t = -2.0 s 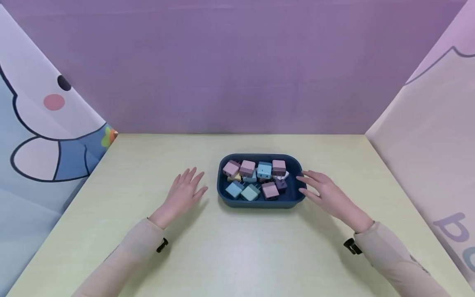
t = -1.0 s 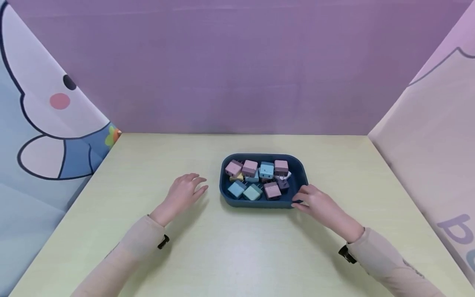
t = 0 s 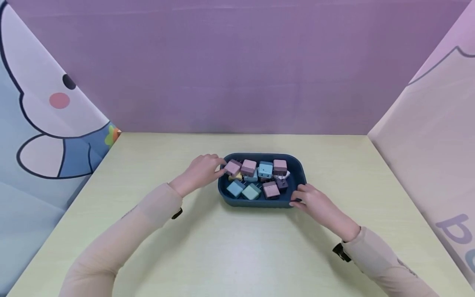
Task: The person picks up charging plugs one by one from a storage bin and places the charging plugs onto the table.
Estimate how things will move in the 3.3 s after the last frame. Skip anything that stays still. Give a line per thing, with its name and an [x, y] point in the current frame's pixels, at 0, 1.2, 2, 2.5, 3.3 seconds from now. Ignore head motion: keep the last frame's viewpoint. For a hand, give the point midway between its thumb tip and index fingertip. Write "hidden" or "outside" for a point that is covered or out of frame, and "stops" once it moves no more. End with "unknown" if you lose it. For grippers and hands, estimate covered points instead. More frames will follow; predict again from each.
left hand: [225, 168] [237, 167] [238, 170] [240, 165] unknown

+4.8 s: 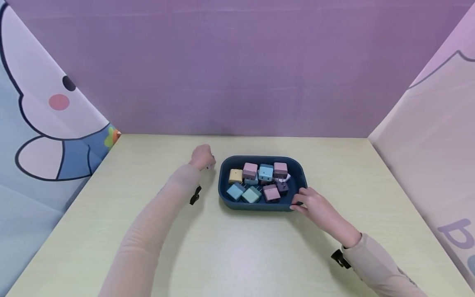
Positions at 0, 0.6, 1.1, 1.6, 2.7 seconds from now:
left hand: [210, 162] [209, 164] [210, 165] [211, 165] [222, 154]

